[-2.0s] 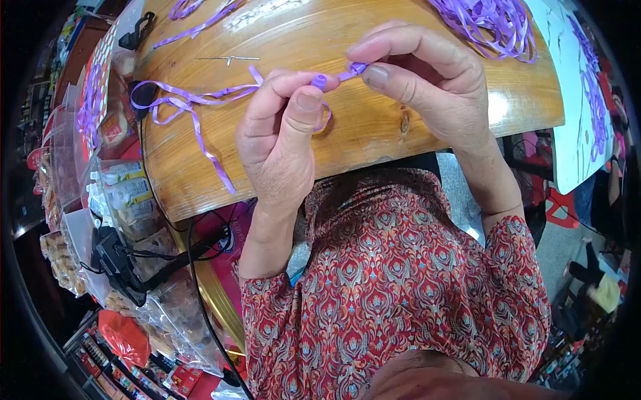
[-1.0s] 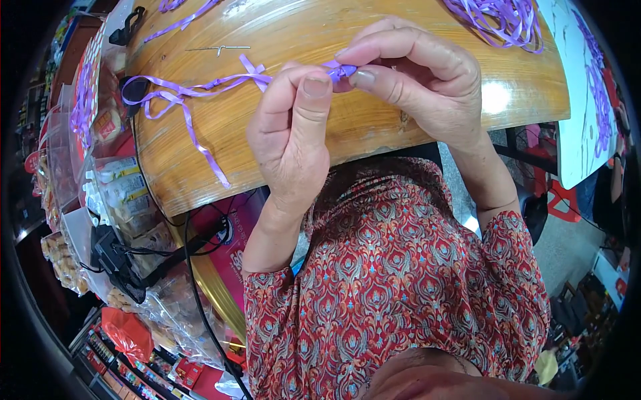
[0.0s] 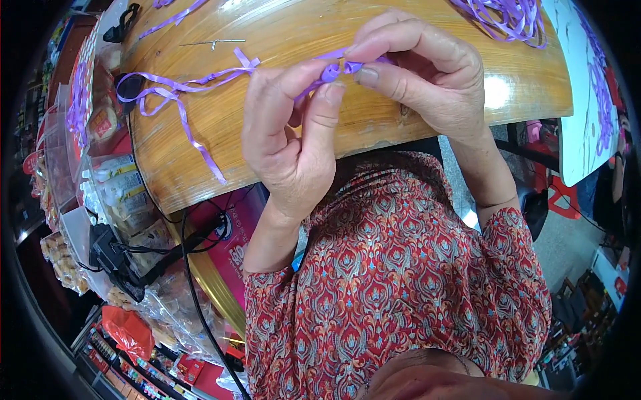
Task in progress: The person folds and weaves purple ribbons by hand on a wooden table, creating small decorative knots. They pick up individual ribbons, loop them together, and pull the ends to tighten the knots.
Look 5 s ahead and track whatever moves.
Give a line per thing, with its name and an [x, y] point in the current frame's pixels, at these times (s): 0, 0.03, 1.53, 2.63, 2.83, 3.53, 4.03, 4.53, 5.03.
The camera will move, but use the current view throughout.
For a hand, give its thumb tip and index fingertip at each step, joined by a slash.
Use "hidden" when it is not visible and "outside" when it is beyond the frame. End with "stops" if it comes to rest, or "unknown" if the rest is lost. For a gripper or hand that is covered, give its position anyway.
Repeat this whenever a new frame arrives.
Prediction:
purple knotted ribbon: [337, 70] [337, 71] [346, 68] [338, 84] [358, 54] [312, 54] [320, 49] [361, 51] [352, 59]
left hand: [337, 89]/[322, 67] [336, 89]/[322, 66] [346, 89]/[333, 61] [317, 92]/[323, 64] [285, 68]/[302, 41] [313, 52]/outside [321, 63]/[304, 34] [314, 62]/[316, 39] [333, 77]/[329, 62]
right hand: [365, 77]/[353, 52] [364, 77]/[351, 53] [368, 60]/[338, 26] [354, 95]/[341, 67] [378, 77]/[371, 46] [361, 69]/[339, 36] [351, 78]/[341, 44] [375, 63]/[363, 29] [381, 65]/[375, 41]

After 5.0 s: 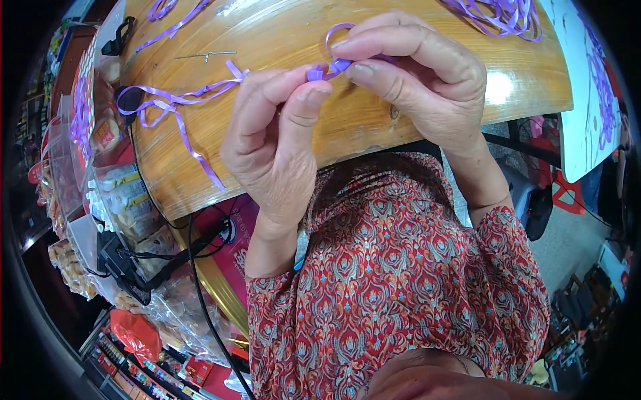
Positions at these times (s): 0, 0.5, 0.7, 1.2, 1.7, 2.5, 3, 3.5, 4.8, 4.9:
purple knotted ribbon: [330, 70] [341, 72] [335, 75] [339, 78] [338, 92] [362, 107] [370, 111] [369, 75] hidden hidden
left hand: [314, 89]/[309, 74] [332, 86]/[326, 74] [328, 85]/[323, 77] [331, 87]/[326, 76] [342, 99]/[324, 84] [368, 118]/[353, 103] [378, 126]/[366, 113] [349, 78]/[363, 81] [355, 53]/[355, 45] [359, 53]/[360, 46]
right hand: [359, 74]/[349, 51] [365, 80]/[360, 73] [362, 79]/[348, 48] [359, 91]/[355, 67] [365, 93]/[360, 70] [379, 121]/[370, 89] [391, 123]/[380, 91] [388, 94]/[377, 66] unknown

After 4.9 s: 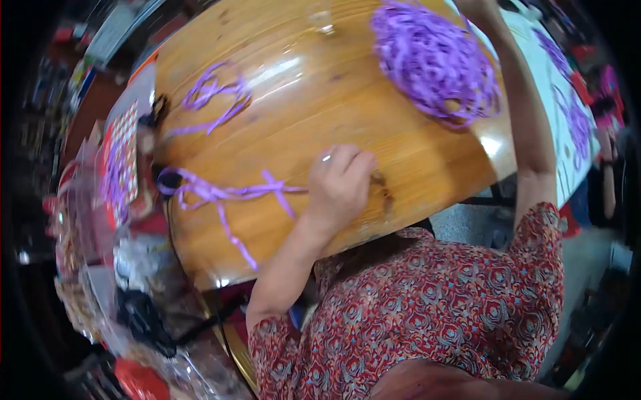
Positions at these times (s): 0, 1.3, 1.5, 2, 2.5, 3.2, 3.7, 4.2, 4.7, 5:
purple knotted ribbon: [230, 193] [224, 168] [312, 122] [318, 103] [352, 143] [335, 132] [297, 134] [280, 154] [268, 136] [260, 136]
left hand: [360, 167]/[360, 163] [288, 171]/[247, 153] [268, 142]/[261, 124] [277, 135]/[277, 134] [334, 143]/[319, 116] [324, 137]/[307, 112] [301, 144]/[305, 136] [291, 134]/[298, 153] [274, 142]/[273, 136] [280, 146]/[282, 145]
right hand: outside [275, 136]/[266, 126] [312, 130]/[299, 121] [380, 111]/[366, 100] [377, 138]/[366, 131] [363, 136]/[353, 130] [346, 154]/[360, 146] [300, 144]/[311, 137] [304, 130]/[309, 124] [296, 158]/[303, 149]

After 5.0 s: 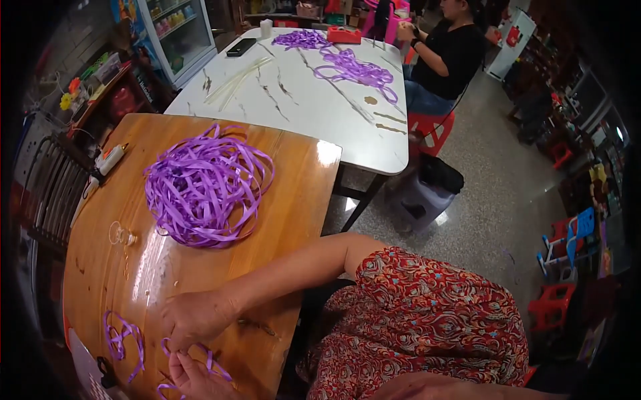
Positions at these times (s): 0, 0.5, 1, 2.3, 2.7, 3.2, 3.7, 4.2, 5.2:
purple knotted ribbon: [168, 347] [179, 340] [182, 336] [175, 340] [179, 336] [186, 340] [197, 333] [185, 341] [182, 349]
left hand: [178, 351]/[179, 348] [181, 351]/[180, 348] [182, 345]/[177, 341] [184, 339]/[178, 333] [182, 339]/[181, 332] [188, 339]/[185, 333] [200, 334]/[199, 326] [189, 339]/[188, 336] [183, 351]/[180, 343]
right hand: [190, 354]/[187, 345] [192, 341]/[188, 340] [189, 331]/[183, 337] [184, 338]/[172, 347] [191, 337]/[178, 329] [188, 333]/[176, 341] [197, 326]/[187, 324] [191, 335]/[187, 333] [185, 342]/[175, 344]

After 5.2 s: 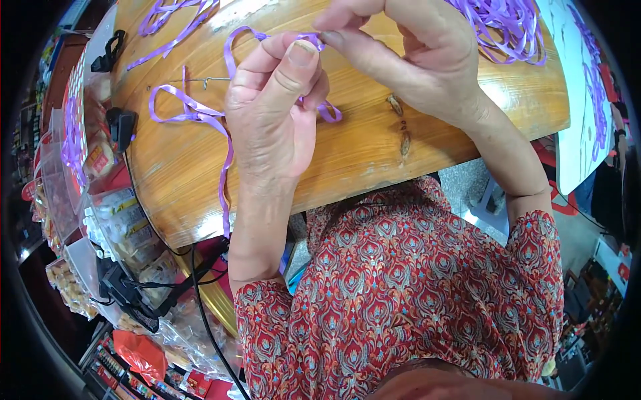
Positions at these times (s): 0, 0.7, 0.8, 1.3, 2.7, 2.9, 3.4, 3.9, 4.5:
purple knotted ribbon: [312, 40] [330, 40] [331, 39] [328, 39] [320, 53] [329, 57] [322, 44] [281, 74] [273, 37]
left hand: [298, 48]/[302, 36] [322, 56]/[321, 40] [324, 61]/[319, 37] [312, 47]/[312, 39] [297, 58]/[293, 50] [317, 56]/[309, 50] [288, 49]/[293, 46] [92, 101]/[117, 80] [108, 110]/[87, 122]
right hand: [355, 35]/[340, 16] [363, 52]/[352, 41] [361, 43]/[348, 30] [353, 30]/[336, 21] [368, 63]/[347, 22] [352, 52]/[352, 36] [372, 18]/[359, 7] [335, 92]/[302, 69] outside

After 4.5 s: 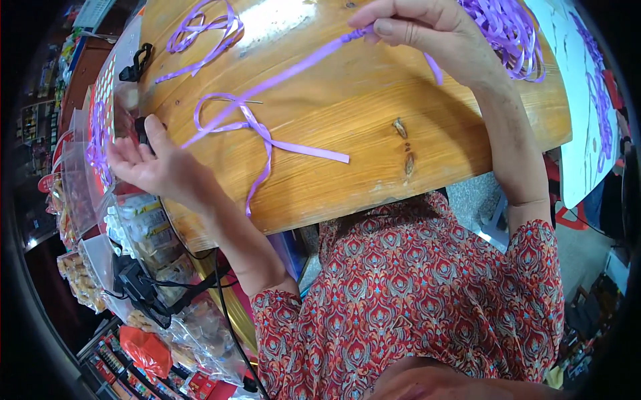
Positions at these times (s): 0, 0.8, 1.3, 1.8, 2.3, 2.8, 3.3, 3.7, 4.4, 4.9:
purple knotted ribbon: [295, 68] [300, 60] [335, 55] [328, 43] [319, 44] [336, 53] [332, 54] [340, 57] [347, 70] [333, 44]
left hand: [146, 118]/[123, 126] [230, 80]/[206, 69] [319, 65]/[323, 61] [320, 42]/[313, 31] [300, 47]/[294, 34] [336, 66]/[337, 58] [333, 62]/[335, 58] [324, 62]/[325, 58] [328, 63]/[328, 59] [330, 63]/[327, 56]
right hand: [384, 24]/[362, 15] [372, 48]/[358, 33] [366, 59]/[363, 41] [369, 43]/[363, 27] [375, 45]/[360, 25] [386, 24]/[380, 12] [373, 52]/[363, 33] [369, 53]/[358, 41] [371, 79]/[362, 71] [360, 59]/[335, 41]

